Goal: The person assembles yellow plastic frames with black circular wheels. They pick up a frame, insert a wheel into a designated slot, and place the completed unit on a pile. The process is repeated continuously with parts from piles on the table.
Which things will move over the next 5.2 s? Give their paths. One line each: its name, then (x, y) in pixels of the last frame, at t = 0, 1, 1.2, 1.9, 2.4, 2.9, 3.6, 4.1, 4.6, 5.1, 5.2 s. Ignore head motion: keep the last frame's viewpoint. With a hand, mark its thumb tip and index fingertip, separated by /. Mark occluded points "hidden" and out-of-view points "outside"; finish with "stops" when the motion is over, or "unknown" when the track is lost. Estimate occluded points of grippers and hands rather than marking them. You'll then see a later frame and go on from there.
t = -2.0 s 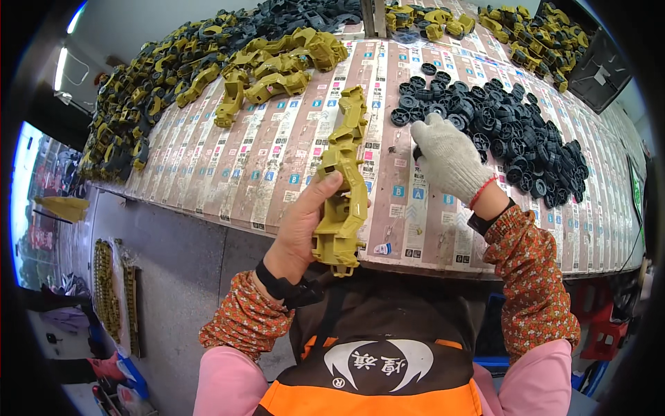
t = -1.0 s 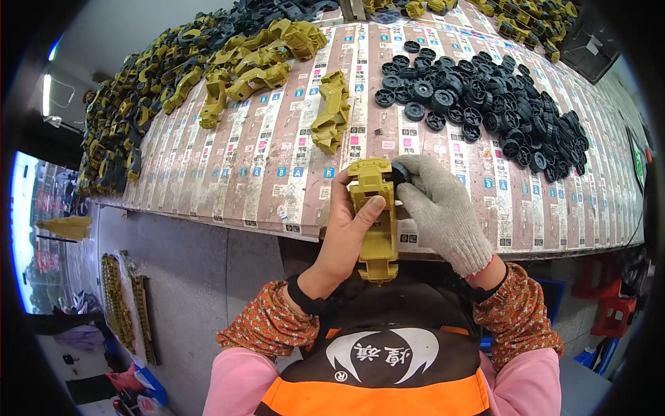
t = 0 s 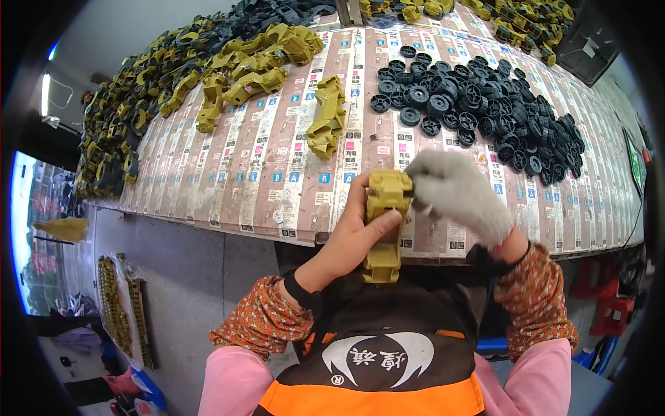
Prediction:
yellow plastic car frame: (387, 226) (347, 193) (349, 196) (377, 200) (431, 213) (399, 192) (406, 212) (401, 220) (408, 235) (431, 241) (436, 245)
black plastic wheel: (381, 174) (346, 145) (348, 146) hidden hidden hidden hidden hidden hidden hidden hidden
black plastic wheel: (430, 126) (390, 208) (391, 212) (410, 236) hidden hidden hidden hidden hidden (415, 223) (420, 225)
black plastic wheel: hidden hidden hidden hidden hidden hidden (493, 186) (492, 185) (438, 202) (434, 196) (434, 195)
left hand: (395, 213)/(380, 171) (349, 164)/(339, 153) (351, 165)/(341, 153) (402, 201)/(353, 145) (370, 181)/(390, 154) (382, 169)/(388, 154) (405, 203)/(401, 176) (394, 191)/(399, 181) (419, 222)/(402, 180) (435, 254)/(419, 194) (439, 260)/(428, 199)
right hand: (420, 182)/(415, 188) (396, 217)/(394, 201) (397, 223)/(393, 205) (415, 241)/(404, 226) (463, 207)/(460, 185) (544, 170)/(544, 166) (506, 179)/(506, 162) (485, 202)/(487, 174) (443, 214)/(436, 193) (449, 245)/(449, 210) (457, 249)/(454, 217)

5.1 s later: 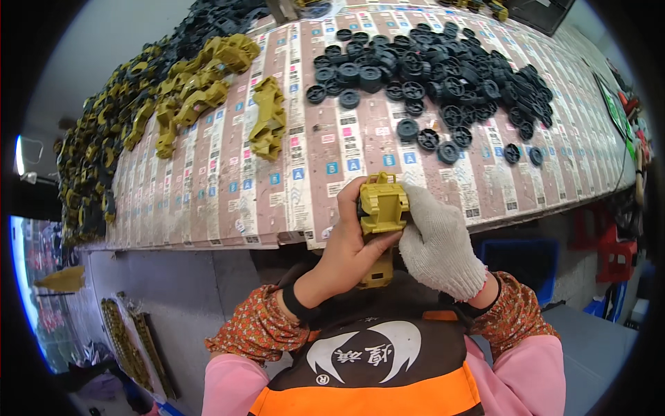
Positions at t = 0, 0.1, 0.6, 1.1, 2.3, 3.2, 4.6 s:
yellow plastic car frame: (380, 224) (384, 227) (357, 210) (337, 195) (337, 54) (349, 10) (349, 10)
yellow plastic car frame: (267, 118) (267, 118) (267, 118) (267, 118) (267, 118) (297, 139) (325, 224)
black plastic wheel: (361, 208) (365, 210) (331, 175) hidden hidden hidden hidden
black plastic wheel: (381, 176) (380, 175) (376, 170) (338, 148) hidden hidden hidden
black plastic wheel: (511, 153) (511, 153) (513, 153) (387, 216) hidden hidden hidden
black plastic wheel: (407, 130) (407, 130) (407, 130) (407, 130) (407, 130) (407, 130) (355, 173)
left hand: (396, 235)/(366, 178) (401, 240)/(376, 180) (368, 190)/(346, 155) (332, 168)/(325, 154) (257, 134)/(240, 110) (299, 117)/(278, 113) (293, 176)/(314, 157)
right hand: (407, 223)/(399, 188) (416, 225)/(406, 193) (513, 153)/(518, 144) (393, 227)/(386, 203) (356, 61)/(363, 68) (426, 87)/(422, 84) (362, 186)/(355, 162)

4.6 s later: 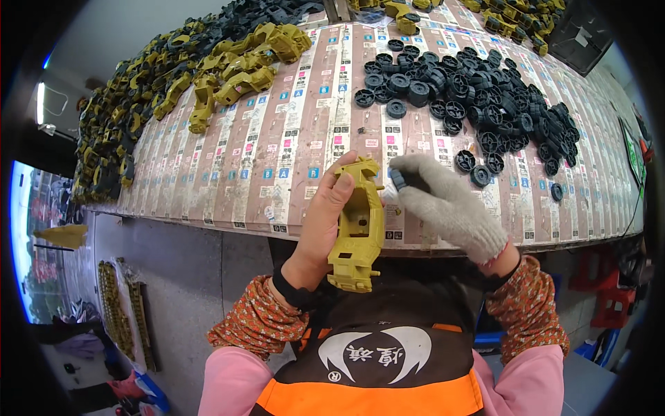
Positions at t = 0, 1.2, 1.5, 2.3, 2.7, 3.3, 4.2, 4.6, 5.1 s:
yellow plastic car frame: (356, 224) (388, 222) (372, 211) (365, 202) (389, 209) (383, 254) (396, 204) (403, 216) (410, 232)
black plastic wheel: (398, 179) (388, 173) (385, 171) (365, 158) hidden hidden hidden hidden hidden
black plastic wheel: (464, 161) (464, 160) (457, 165) (404, 232) hidden hidden hidden hidden hidden
black plastic wheel: (556, 191) (556, 191) (556, 191) (556, 191) (556, 191) (556, 191) (559, 191) (541, 187) (452, 192)
left hand: (340, 171)/(358, 157) (392, 177)/(389, 149) (353, 160)/(363, 139) (349, 163)/(331, 130) (396, 207)/(370, 143) (415, 217)/(404, 167) (362, 153)/(405, 153) (404, 177)/(414, 172) (423, 204)/(417, 179)
right hand: (402, 193)/(397, 168) (474, 161)/(473, 149) (463, 167)/(464, 151) (409, 249)/(405, 223) (410, 268)/(400, 242) (440, 217)/(430, 193) (555, 190)/(558, 182) (534, 192)/(537, 176) (453, 201)/(448, 176)

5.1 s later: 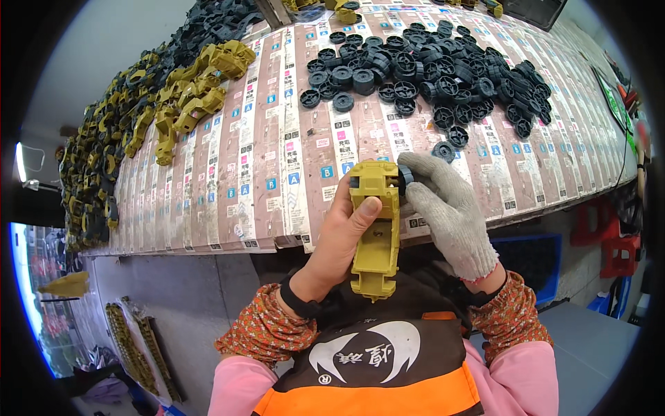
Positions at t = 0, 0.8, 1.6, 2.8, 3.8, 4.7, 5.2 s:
yellow plastic car frame: (375, 227) (364, 219) (346, 197) (338, 10) stops
black plastic wheel: (404, 179) (375, 169) (336, 146) hidden hidden hidden hidden
black plastic wheel: (443, 152) (439, 154) (383, 224) hidden hidden hidden hidden
yellow plastic car frame: hidden hidden hidden hidden hidden (194, 73) (209, 67)
yellow plastic car frame: hidden hidden hidden hidden (232, 52) (246, 83) (255, 85)
left hand: (376, 197)/(373, 171) (362, 182)/(359, 157) (323, 165)/(324, 142) (216, 112)/(211, 103) (182, 99)/(184, 95) (190, 68)/(186, 65) (200, 77)/(198, 71)
right hand: (411, 187)/(403, 161) (449, 159)/(438, 138) (391, 229)/(381, 205) (332, 4)/(331, 19) (241, 34)/(258, 26) (278, 102)/(261, 79) (292, 132)/(270, 100)

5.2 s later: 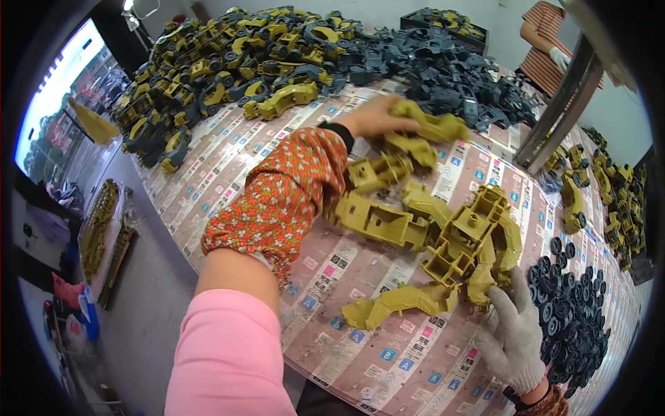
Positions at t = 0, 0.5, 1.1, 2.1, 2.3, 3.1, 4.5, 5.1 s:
yellow plastic car frame: (281, 100) (281, 100) (311, 114) outside outside outside outside outside
black plastic wheel: (527, 332) (527, 332) (527, 332) (527, 332) (524, 327) (512, 380) (479, 415) (469, 373)
black plastic wheel: (515, 323) (515, 323) (515, 323) (515, 323) (515, 323) (515, 323) (515, 323) (516, 344)
yellow plastic car frame: (376, 173) (329, 248) stops
yellow plastic car frame: (428, 123) (431, 192) (431, 192) hidden hidden hidden hidden hidden
yellow plastic car frame: (412, 149) (399, 217) (399, 217) hidden hidden hidden hidden hidden
yellow plastic car frame: (499, 255) (517, 242) (517, 242) hidden hidden hidden hidden hidden
left hand: (415, 127)/(405, 107) (349, 91)/(343, 78) (303, 131)/(302, 121) outside/(468, 399) outside/(481, 405) outside/(467, 408) outside/(462, 396) (448, 405)/(447, 383)
right hand: (486, 337)/(497, 288) (506, 330)/(511, 294) (501, 327)/(511, 290) (548, 354)/(549, 345) (525, 333)/(530, 326) (508, 386)/(519, 365) outside/(486, 406) (518, 344)/(524, 335)

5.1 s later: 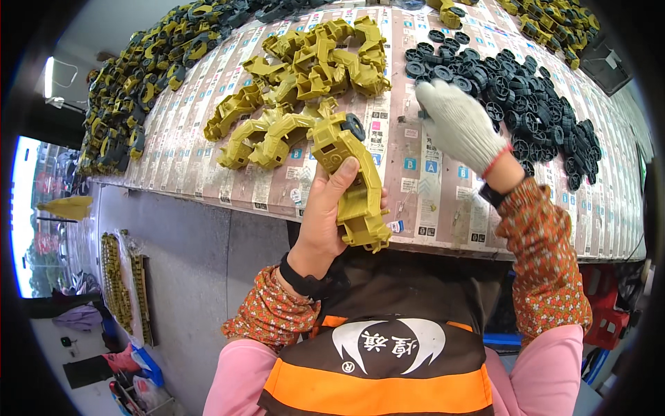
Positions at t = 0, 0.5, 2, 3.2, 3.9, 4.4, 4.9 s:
yellow plastic car frame: (350, 177) (380, 185) (462, 189) (435, 224) (436, 230) (413, 191) (411, 186)
black plastic wheel: (354, 127) (384, 129) hidden hidden hidden hidden hidden
black plastic wheel: (424, 110) (424, 203) (427, 181) (422, 193) (432, 196) (408, 176) (379, 153)
black plastic wheel: (526, 170) (526, 170) (526, 170) (470, 195) (465, 208) (429, 147) (420, 141)
black plastic wheel: (520, 149) (520, 149) (520, 149) (520, 149) (517, 145) (478, 192) (452, 228)
left hand: (349, 161)/(354, 154) (383, 163)/(382, 152) (438, 199)/(427, 142) (455, 219)/(434, 167) (458, 229)/(445, 173) (418, 160)/(416, 149) (426, 166)/(390, 130)
right hand: (430, 112)/(430, 102) (427, 211)/(423, 185) (488, 221)/(482, 205) (464, 213)/(471, 190) (515, 165)/(514, 154) (477, 197)/(477, 186) (451, 241)/(452, 215)

